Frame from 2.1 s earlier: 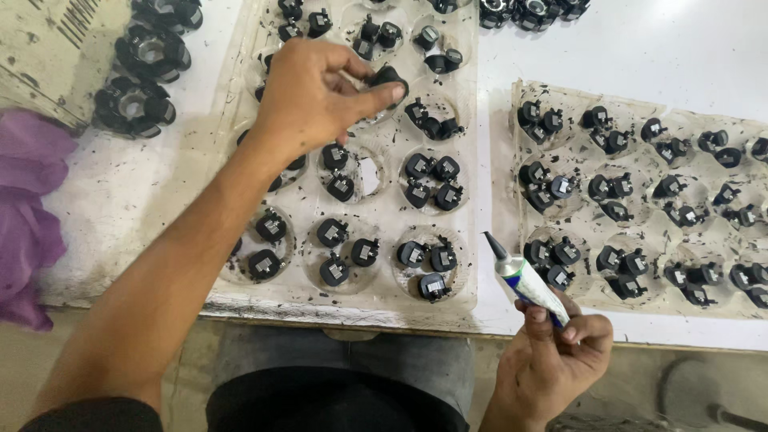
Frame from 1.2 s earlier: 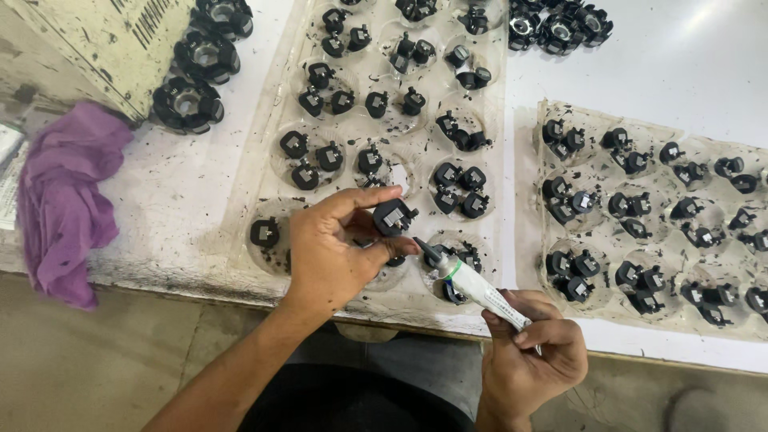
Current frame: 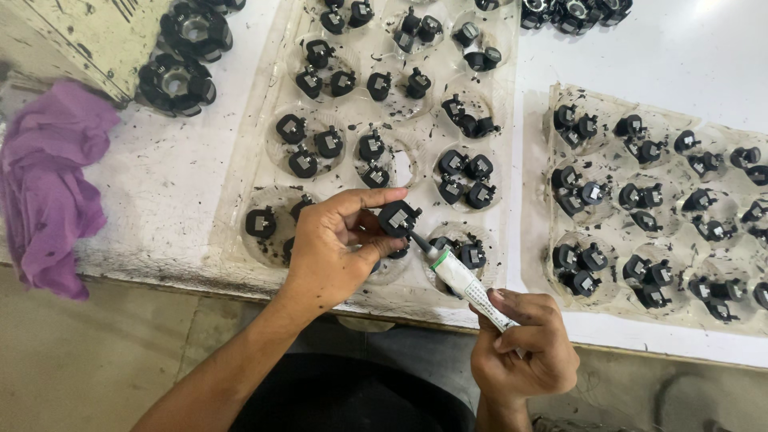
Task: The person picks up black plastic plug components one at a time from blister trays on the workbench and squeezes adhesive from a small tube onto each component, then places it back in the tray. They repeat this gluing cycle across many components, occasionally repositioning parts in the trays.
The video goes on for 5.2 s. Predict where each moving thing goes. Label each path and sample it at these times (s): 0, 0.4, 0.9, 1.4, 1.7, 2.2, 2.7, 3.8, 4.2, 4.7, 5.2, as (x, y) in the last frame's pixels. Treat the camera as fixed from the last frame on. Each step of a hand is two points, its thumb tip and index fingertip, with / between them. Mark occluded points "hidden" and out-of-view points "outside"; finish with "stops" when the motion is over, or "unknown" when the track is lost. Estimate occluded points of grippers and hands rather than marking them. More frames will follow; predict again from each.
white adhesive tube: (462, 281) (463, 280) (472, 283) (469, 284) (479, 278) (507, 285) (494, 280) (509, 285) (521, 264) (491, 280) (473, 290)
black plastic plug component: (397, 217) (394, 216) (413, 244) (404, 240) (404, 231) (402, 77) (405, 105) stops
black plastic plug component: (403, 40) (403, 40) (403, 40) (403, 40) (403, 40) (403, 40) (403, 40) outside (386, 145) (394, 219) (395, 222)
left hand: (399, 244)/(404, 197) (401, 244)/(403, 197) (410, 259)/(419, 227) (399, 249)/(413, 226) (400, 243)/(409, 212) (388, 100)/(398, 67) (383, 119)/(408, 99) (409, 22)/outside (401, 164)/(393, 130) (404, 244)/(400, 190) (401, 245)/(404, 197)
right hand: (482, 295)/(503, 332) (481, 296)/(505, 332) (489, 299)/(515, 341) (485, 297)/(513, 341) (492, 297)/(521, 333) (513, 304)/(541, 342) (503, 301)/(532, 333) (516, 308)/(541, 335) (525, 290)/(554, 307) (505, 299)/(541, 337) (488, 312)/(521, 348)

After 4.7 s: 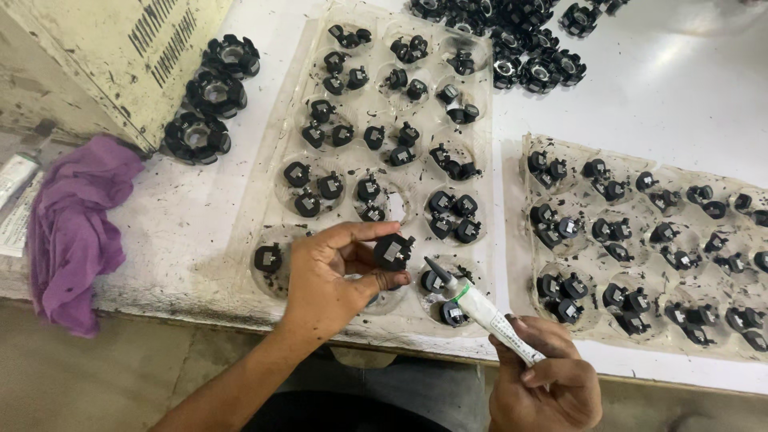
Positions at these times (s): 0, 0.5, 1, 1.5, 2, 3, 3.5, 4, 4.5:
white adhesive tube: (482, 310) (466, 319) (458, 317) (458, 319) (470, 321) (489, 310) (507, 304) (504, 315) (500, 314)
black plastic plug component: (392, 251) (393, 254) (394, 258) (392, 256) (405, 277) (397, 249) (458, 127) (457, 142) (457, 142)
left hand: (401, 276)/(397, 227) (398, 277)/(400, 232) (400, 287)/(404, 238) (398, 285)/(401, 239) (405, 293)/(412, 264) (397, 267)/(402, 235) (440, 134)/(460, 120) (441, 129)/(455, 127) (386, 89)/(386, 67)
right hand: (497, 328)/(533, 363) (482, 340)/(514, 373) (482, 344)/(508, 379) (486, 348)/(509, 382) (489, 347)/(516, 381) (505, 323)/(530, 360) (510, 322)/(531, 349) (511, 331)/(530, 360) (504, 329)/(525, 357)

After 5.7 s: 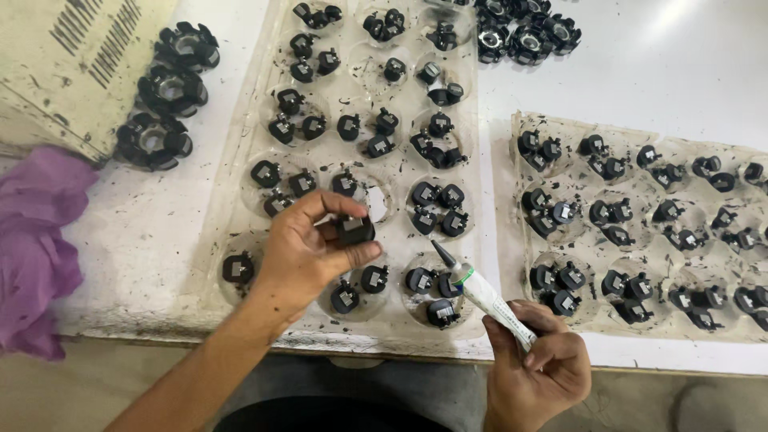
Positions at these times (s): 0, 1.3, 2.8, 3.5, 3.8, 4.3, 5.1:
white adhesive tube: (487, 298) (439, 316) (452, 320) (483, 319) (482, 311) (475, 315) (488, 316)
black plastic plug component: (354, 229) (356, 263) (375, 285) (311, 247) (245, 174) (263, 153) (264, 185)
left hand: (378, 250)/(363, 210) (363, 287)/(369, 237) (376, 299)/(387, 270) (328, 268)/(318, 229) (266, 187)/(244, 161) (282, 163)/(259, 147) (264, 202)/(247, 179)
right hand: (492, 318)/(529, 354) (463, 339)/(492, 379) (473, 329)/(499, 380) (490, 324)/(531, 365) (489, 326)/(532, 364) (483, 333)/(522, 367) (497, 336)/(528, 374)

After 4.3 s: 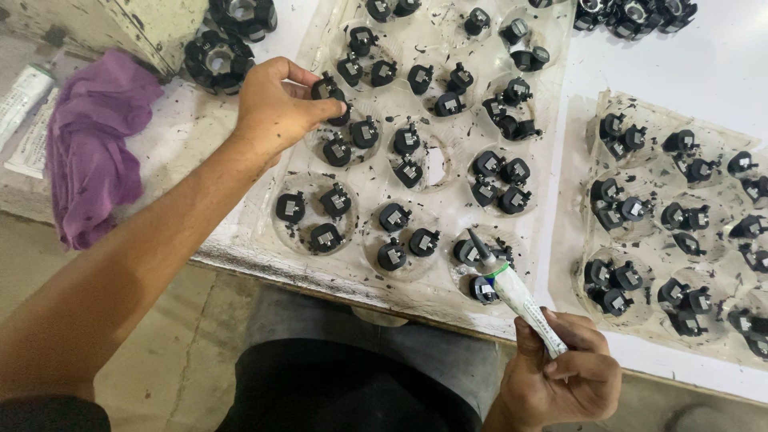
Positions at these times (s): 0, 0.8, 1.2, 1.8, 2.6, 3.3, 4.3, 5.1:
white adhesive tube: (517, 296) (527, 299) (533, 298) (536, 277) (505, 284) (515, 277) (509, 275) (486, 293)
black plastic plug component: (326, 92) (320, 127) stops
black plastic plug component: (494, 109) (494, 109) (494, 109) (494, 109) (494, 111) hidden (393, 212) (427, 223)
left hand: (339, 107)/(318, 86) (313, 146)/(300, 120) (306, 147)/(288, 108) (435, 73)/(439, 49) (464, 110)/(483, 93) (483, 113)/(504, 54) (401, 218)/(404, 191) (414, 243)/(427, 200)
right hand: (523, 315)/(557, 355) (533, 321)/(558, 363) (542, 320)/(564, 361) (536, 297)/(551, 329) (510, 306)/(526, 338) (519, 298)/(535, 329) (512, 301)/(547, 330) (500, 310)/(531, 359)

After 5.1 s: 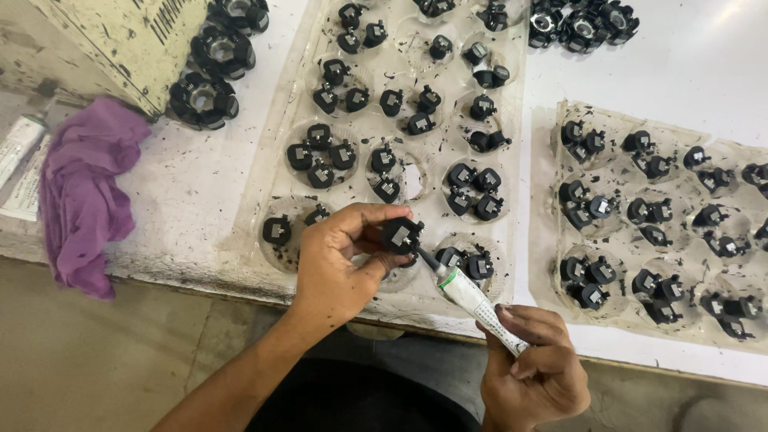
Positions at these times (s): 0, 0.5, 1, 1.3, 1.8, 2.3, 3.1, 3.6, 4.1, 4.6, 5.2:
white adhesive tube: (470, 299) (464, 294) (465, 296) (467, 294) (476, 295) (475, 299) (543, 272) (552, 288) (535, 288) (535, 294) (557, 297)
black plastic plug component: (402, 235) (403, 233) (400, 229) (403, 234) (415, 252) (414, 254) (463, 107) (462, 113) stops
black plastic plug component: (440, 47) (440, 47) (440, 47) (440, 47) (440, 47) (440, 47) (440, 47) (440, 47) (440, 47) (439, 49) (464, 61)
left hand: (398, 255)/(406, 214) (403, 256)/(412, 215) (404, 255)/(409, 212) (411, 257)/(414, 218) (413, 266)/(422, 240) (401, 259)/(425, 247) (446, 127)/(443, 99) (438, 130)/(445, 100) (420, 47)/(426, 23) (414, 54)/(433, 33) (426, 99)/(436, 64)
right hand: (485, 314)/(518, 358) (487, 308)/(511, 356) (488, 310)/(513, 359) (488, 309)/(513, 356) (497, 310)/(521, 361) (499, 308)/(523, 363) (544, 291)/(562, 321) (553, 304)/(572, 338) (537, 306)/(550, 335) (538, 311)/(551, 340) (557, 316)/(572, 351)

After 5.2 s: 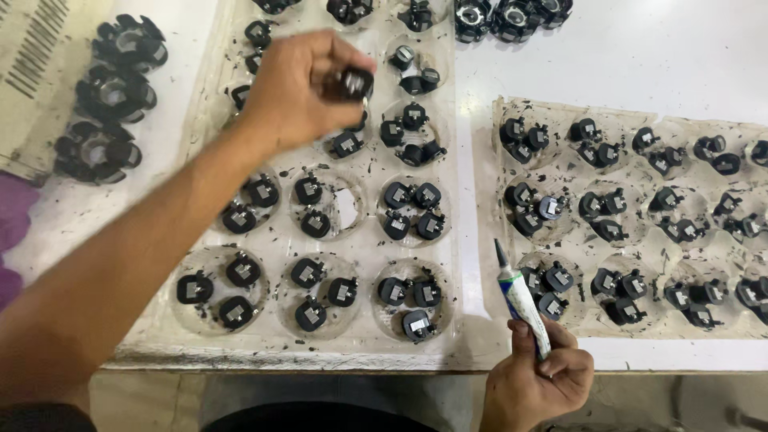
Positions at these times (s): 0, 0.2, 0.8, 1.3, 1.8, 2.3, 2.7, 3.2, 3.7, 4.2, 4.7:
white adhesive tube: (522, 304) (480, 318) (438, 327) (425, 327) (427, 328) (430, 319) (432, 322) (429, 326) (487, 306) (493, 313) (490, 313)
black plastic plug component: (354, 84) (337, 228) (308, 287) (312, 292) (313, 288) (329, 289) (342, 301) (333, 304) (285, 140) (319, 93) (323, 108)
left hand: (355, 114)/(359, 76) (358, 246)/(357, 184) (347, 286)/(350, 233) (354, 291)/(356, 239) (356, 293)/(357, 239) (363, 295)/(366, 250) (360, 298)/(372, 268) (345, 295)/(368, 270) (327, 147)/(317, 108) (320, 106)/(333, 80) (320, 114)/(325, 97)
right hand: (524, 324)/(543, 360) (489, 335)/(527, 371) (450, 343)/(490, 389) (449, 336)/(479, 397) (452, 339)/(479, 398) (450, 334)/(483, 387) (452, 334)/(482, 389) (449, 336)/(480, 393) (492, 322)/(518, 362) (497, 329)/(515, 364) (494, 330)/(512, 365)

